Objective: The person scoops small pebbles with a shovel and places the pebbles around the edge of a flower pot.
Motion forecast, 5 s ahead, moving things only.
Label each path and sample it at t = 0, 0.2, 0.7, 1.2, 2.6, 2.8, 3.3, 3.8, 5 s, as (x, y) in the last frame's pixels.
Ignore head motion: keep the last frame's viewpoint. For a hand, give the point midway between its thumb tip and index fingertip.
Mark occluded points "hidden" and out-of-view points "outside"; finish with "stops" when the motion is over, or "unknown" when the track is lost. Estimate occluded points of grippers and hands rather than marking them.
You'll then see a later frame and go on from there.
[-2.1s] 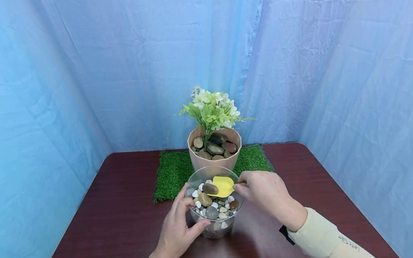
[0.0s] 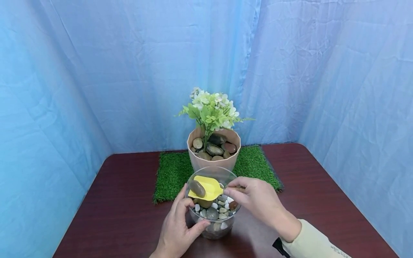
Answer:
small yellow shovel with wooden handle: (210, 188) (211, 184) (220, 166) (226, 155) (235, 146) stops
oblong brown pebble: (197, 188) (200, 184) (208, 166) (215, 154) (221, 146) (221, 146) (221, 147) (219, 148) (214, 154)
right hand: (226, 190) (230, 185) (239, 169) (245, 158) (250, 148) (249, 148) (247, 147) (246, 146) (249, 149)

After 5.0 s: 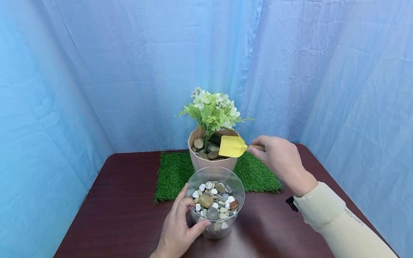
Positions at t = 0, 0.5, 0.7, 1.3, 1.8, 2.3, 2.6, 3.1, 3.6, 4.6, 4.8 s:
small yellow shovel with wooden handle: (234, 146) (229, 155) (225, 167) (224, 180) (225, 185) (225, 189) (224, 190) (222, 192) (220, 191) (212, 191) (210, 192)
oval tan pebble: (205, 201) (205, 201) (205, 201) (205, 201) (205, 201) (205, 201) (205, 201) (205, 200) (201, 198) (197, 196) (197, 196)
right hand: (250, 149) (248, 159) (245, 168) (241, 180) (241, 184) (241, 185) (240, 186) (238, 188) (236, 188) (227, 189) (225, 189)

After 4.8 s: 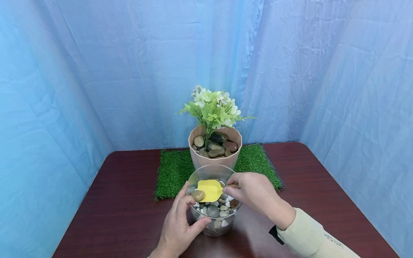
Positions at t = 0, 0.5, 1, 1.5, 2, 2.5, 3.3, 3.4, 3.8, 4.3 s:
small yellow shovel with wooden handle: (211, 191) (209, 193) (209, 192) (210, 189) (213, 183) (216, 171) (225, 155) (226, 154) (230, 149) (232, 145)
oval tan pebble: (197, 195) (197, 196) (197, 195) (196, 190) (199, 185) (202, 171) (212, 152) (213, 151) (218, 146) (222, 141)
right hand: (226, 188) (224, 191) (224, 191) (225, 189) (232, 183) (237, 175) (242, 161) (242, 160) (244, 155) (245, 149)

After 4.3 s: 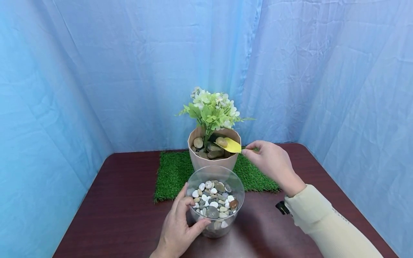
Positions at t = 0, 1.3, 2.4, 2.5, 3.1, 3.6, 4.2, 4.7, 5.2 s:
small yellow shovel with wooden handle: (232, 146) (231, 144) (231, 142) (231, 142) (229, 148) (224, 161) (223, 181) (224, 191) (223, 196)
right hand: (244, 150) (244, 147) (244, 147) (244, 147) (246, 154) (244, 165) (242, 177) (240, 183) (243, 187)

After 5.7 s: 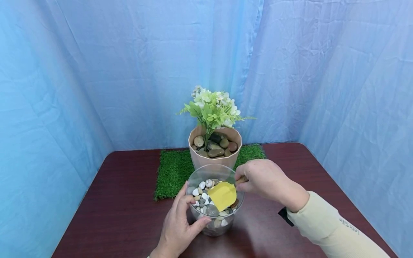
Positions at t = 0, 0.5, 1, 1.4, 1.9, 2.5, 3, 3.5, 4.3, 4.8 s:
small yellow shovel with wooden handle: (223, 196) (223, 196) (218, 195) (215, 197) (214, 196) (210, 197) (208, 196) (209, 191) (213, 182) (216, 174)
round gray pebble: (212, 211) (212, 211) (202, 209) (200, 208) (200, 208) (199, 206) (197, 202) (197, 195) (199, 185) (201, 175)
right hand: (241, 187) (239, 187) (235, 188) (232, 188) (230, 188) (226, 190) (224, 188) (226, 184) (233, 179) (236, 176)

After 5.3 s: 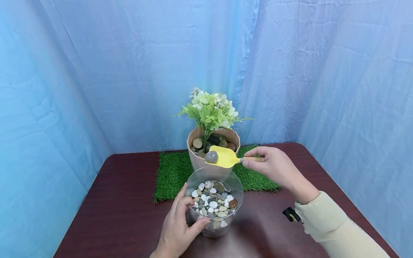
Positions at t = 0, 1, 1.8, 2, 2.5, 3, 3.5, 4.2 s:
small yellow shovel with wooden handle: (225, 157) (239, 146) (239, 148) (239, 148) (238, 147) (237, 147) (237, 147) (241, 141)
round gray pebble: (211, 157) (227, 146) (228, 148) (228, 148) hidden hidden hidden hidden
right hand: (244, 160) (256, 149) (257, 149) (257, 149) (256, 148) (255, 149) (255, 151) (259, 150)

